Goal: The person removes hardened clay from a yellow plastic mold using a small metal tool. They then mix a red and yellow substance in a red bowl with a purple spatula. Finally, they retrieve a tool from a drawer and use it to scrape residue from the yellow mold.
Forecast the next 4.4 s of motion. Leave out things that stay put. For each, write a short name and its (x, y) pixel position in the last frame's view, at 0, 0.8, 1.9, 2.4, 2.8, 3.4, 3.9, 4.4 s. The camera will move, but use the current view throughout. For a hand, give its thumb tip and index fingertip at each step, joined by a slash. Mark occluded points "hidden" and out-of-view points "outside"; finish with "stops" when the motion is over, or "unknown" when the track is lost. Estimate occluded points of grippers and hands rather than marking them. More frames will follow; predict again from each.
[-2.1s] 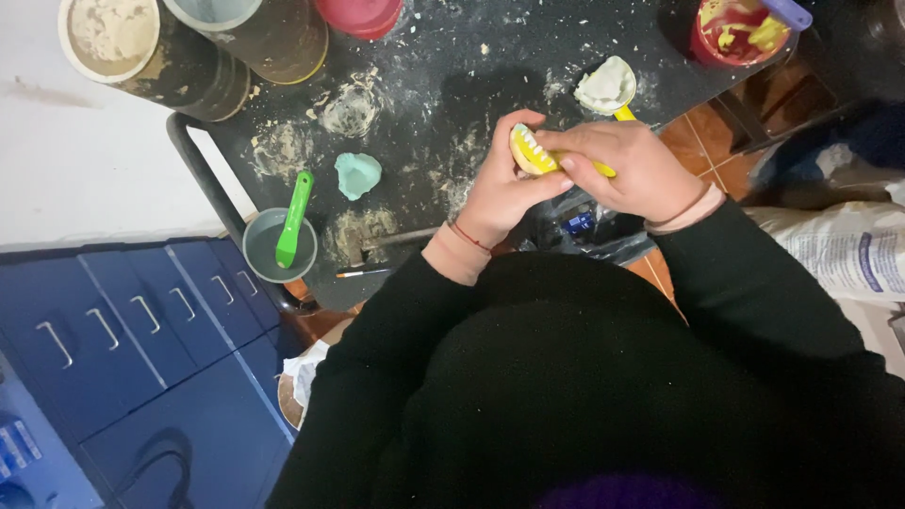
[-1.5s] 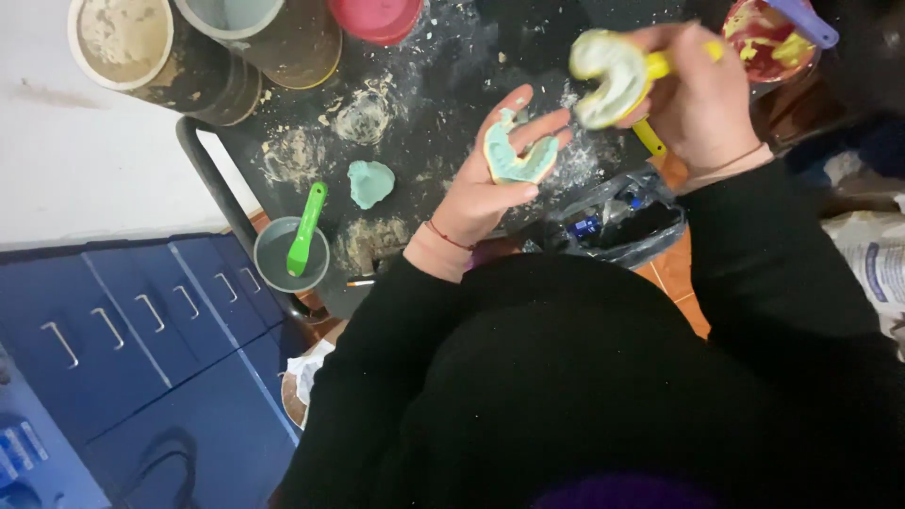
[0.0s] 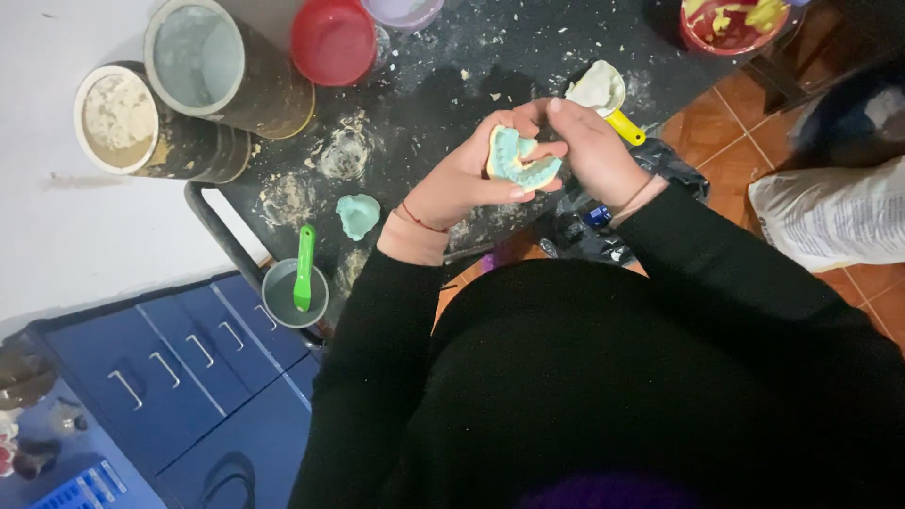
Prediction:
teal U-shaped dental cast: (515, 170) (465, 198) (372, 245) (413, 229) (433, 218) (386, 219) stops
yellow U-shaped impression tray: hidden (493, 164) (493, 164) (493, 164) (493, 164) (506, 159) (531, 59) (542, 45)
small teal plaster fragment: (526, 146) hidden (381, 163) stops
left hand: (525, 190)/(533, 127) (490, 215)/(480, 156) (418, 256)/(388, 186) (452, 246)/(424, 170) (463, 245)/(428, 152) (424, 240)/(374, 166) (411, 233)/(374, 197) (408, 231)/(377, 196)
right hand: (553, 98)/(520, 129) (500, 186)/(490, 179) (430, 138)/(413, 122) (535, 115)/(527, 102) (556, 122)/(551, 107) (513, 186)/(503, 130) (531, 82)/(542, 59) (476, 149)/(483, 93)

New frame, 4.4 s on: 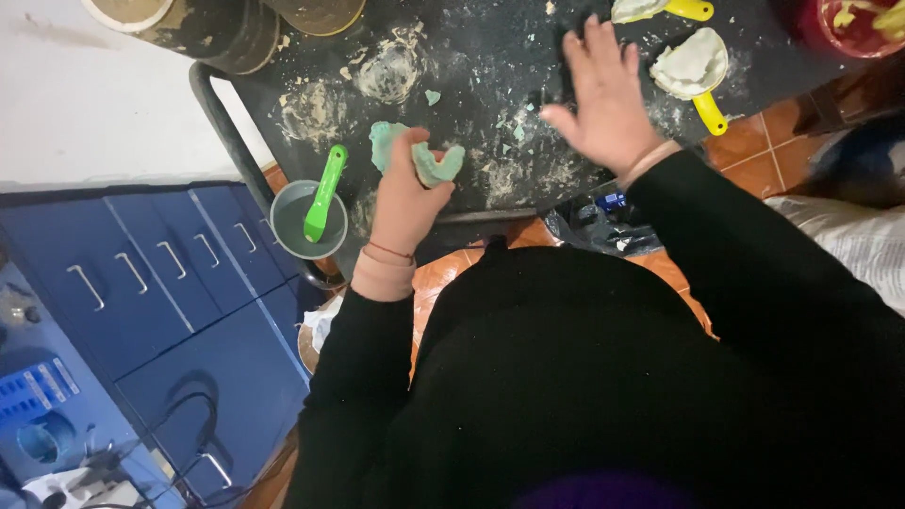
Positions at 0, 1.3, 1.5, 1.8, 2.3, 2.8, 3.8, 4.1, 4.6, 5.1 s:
teal U-shaped dental cast: (438, 168) (453, 154) (464, 154) (461, 159) (482, 135) (484, 121) (496, 123) stops
red mixing bowl with yellow residue: (858, 24) (858, 24) (858, 24) (858, 24) (858, 24) outside (819, 145) (792, 215) (824, 193) (846, 165)
purple spatula: hidden hidden hidden hidden hidden outside outside (880, 162) (840, 202) (863, 173)
left hand: (448, 181)/(423, 134) (460, 170)/(437, 125) (472, 172)/(451, 124) (471, 178)/(449, 130) (490, 153)/(473, 102) (491, 145)/(470, 85) (849, 122)/(851, 93) (877, 166)/(857, 169) (870, 160)/(884, 144) (880, 150)/(902, 110)
right hand: (543, 105)/(569, 41) (614, 163)/(600, 141) (526, 102)/(540, 30) (533, 157)/(546, 76) (695, 201)/(702, 183) outside outside outside (840, 241)/(857, 238) (858, 221)/(865, 227)

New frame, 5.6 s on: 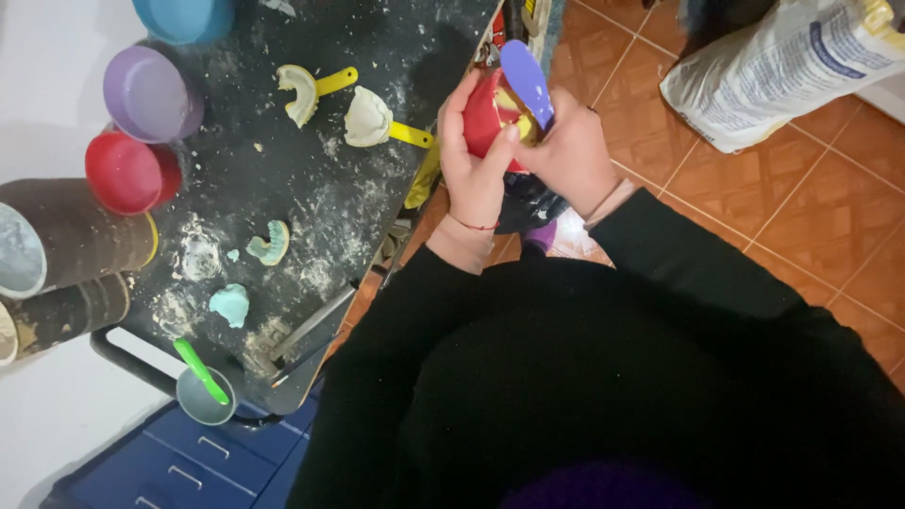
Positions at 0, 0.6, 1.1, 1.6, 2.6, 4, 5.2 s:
red mixing bowl with yellow residue: (498, 122) (489, 124) (488, 136) (457, 177) (527, 143) (510, 136) (515, 135)
purple spatula: (529, 85) (510, 83) (588, 69) (570, 132) (538, 82) (539, 82) (538, 93)
left hand: (511, 128)/(474, 73) (513, 141)/(469, 85) (485, 148)/(458, 97) (430, 173)/(431, 143) (523, 109)/(531, 93) (493, 84)/(516, 88) (511, 68)/(537, 83)
right hand: (506, 131)/(536, 100) (505, 135)/(530, 104) (576, 96)/(570, 87) (560, 162)/(556, 157) (585, 91)/(562, 71) (614, 117)/(600, 90) (595, 103)/(607, 90)

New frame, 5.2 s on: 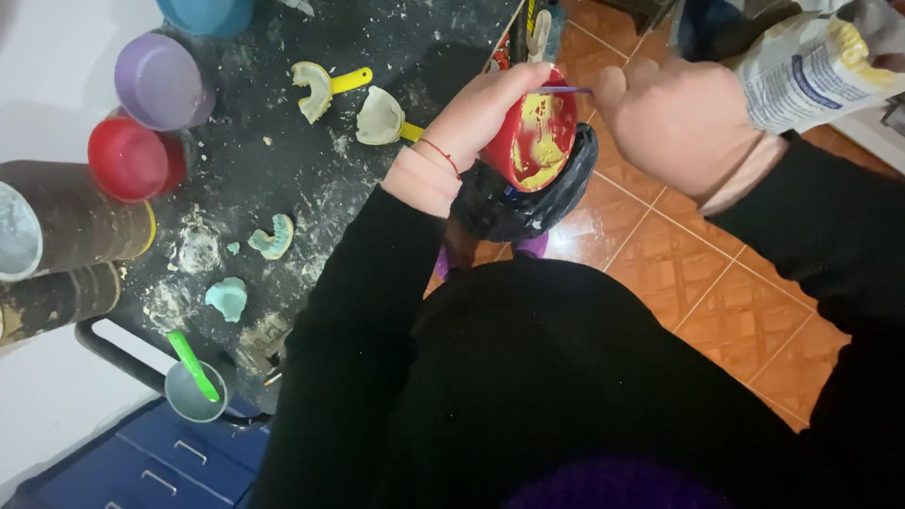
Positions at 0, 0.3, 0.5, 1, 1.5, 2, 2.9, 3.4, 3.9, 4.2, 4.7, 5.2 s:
red mixing bowl with yellow residue: (534, 133) (540, 136) (548, 154) (541, 141) (543, 136) (540, 121) (511, 101) (432, 117) (481, 119) (520, 139) (498, 126) (508, 140)
purple spatula: (563, 91) (577, 87) (569, 117) (567, 94) (564, 94) (582, 81) (516, 140) (557, 156) (552, 111) (566, 85) (540, 107) (536, 93)
left hand: (538, 65)/(560, 82) (545, 76)/(559, 97) (556, 82)/(570, 100) (546, 69)/(565, 84) (552, 71)/(566, 92) (542, 94)/(551, 58) (501, 98)/(487, 43) (413, 135)/(389, 78) (456, 134)/(448, 65) (478, 139)/(500, 76) (441, 86)/(497, 78) (462, 105)/(489, 79)
right hand: (617, 102)/(630, 90) (634, 104)/(646, 93) (619, 130)/(622, 109) (615, 98)/(624, 82) (624, 97)/(624, 79) (619, 97)/(644, 99) (528, 157)/(536, 172) (558, 167)/(581, 154) (547, 150)/(547, 147) (556, 126)/(566, 128) (568, 139)/(594, 133) (559, 121)/(584, 111)

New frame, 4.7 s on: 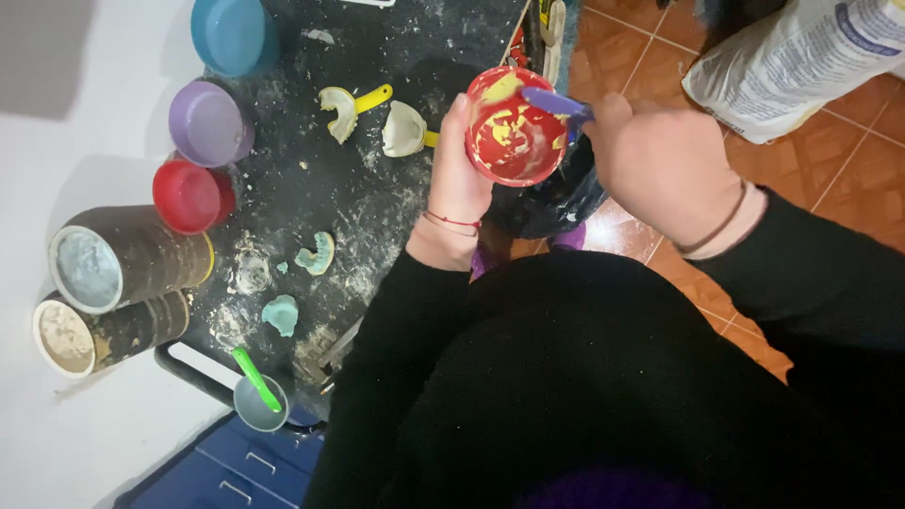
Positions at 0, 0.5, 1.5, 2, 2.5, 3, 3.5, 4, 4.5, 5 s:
red mixing bowl with yellow residue: (516, 127) (528, 140) (539, 143) (533, 131) (525, 120) (531, 124) (534, 123) (538, 121) (541, 123) (538, 115)
purple spatula: (556, 103) (550, 90) (547, 107) (539, 109) (543, 94) (539, 102) (533, 129) (544, 135) (550, 131) (589, 106)
left hand: (457, 97)/(510, 81) (479, 112)/(503, 82) (503, 92)/(543, 86) (504, 87)/(541, 88) (493, 97)/(521, 62) (500, 92)/(519, 60) (508, 88)/(530, 65) (524, 92)/(532, 64) (534, 91)/(540, 70) (531, 86)/(536, 59)
right hand: (587, 130)/(613, 122) (576, 114)/(600, 100) (588, 112)/(610, 97) (580, 114)/(588, 87) (593, 114)/(590, 89) (579, 145)/(556, 111) (582, 138)/(558, 105) (600, 143)/(571, 113) (606, 140)/(581, 113) (619, 116)/(596, 89)

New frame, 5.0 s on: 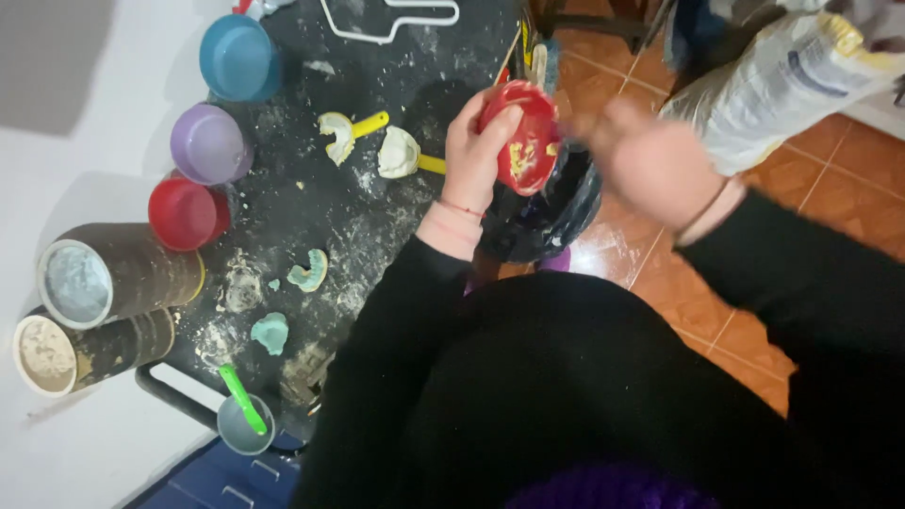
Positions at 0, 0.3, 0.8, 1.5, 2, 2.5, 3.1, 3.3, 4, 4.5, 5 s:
red mixing bowl with yellow residue: (522, 137) (511, 129) (543, 136) (530, 126) (534, 123) (532, 113) (555, 125) (552, 136) (524, 106) stops
purple spatula: (568, 129) (542, 139) (544, 99) (533, 138) (556, 109) (556, 98) (543, 97) (546, 92) (522, 127) (526, 129) (530, 125)
left hand: (515, 111)/(519, 87) (501, 116)/(497, 78) (485, 129)/(514, 85) (521, 104)/(523, 76) (530, 94)/(533, 76) (531, 94)/(528, 68) (507, 88)/(540, 68) (523, 90)/(545, 77) (501, 87)/(501, 48) (515, 95)/(504, 56) (523, 95)/(506, 51)
right hand: (595, 138)/(574, 114) (581, 155)/(575, 135) (584, 109)/(584, 89) (586, 156)/(568, 129) (588, 144)/(571, 121) (590, 132)/(580, 114) (597, 99)/(563, 72) (602, 92)/(564, 65) (567, 134)/(552, 105) (571, 139)/(561, 116) (569, 141)/(567, 121)

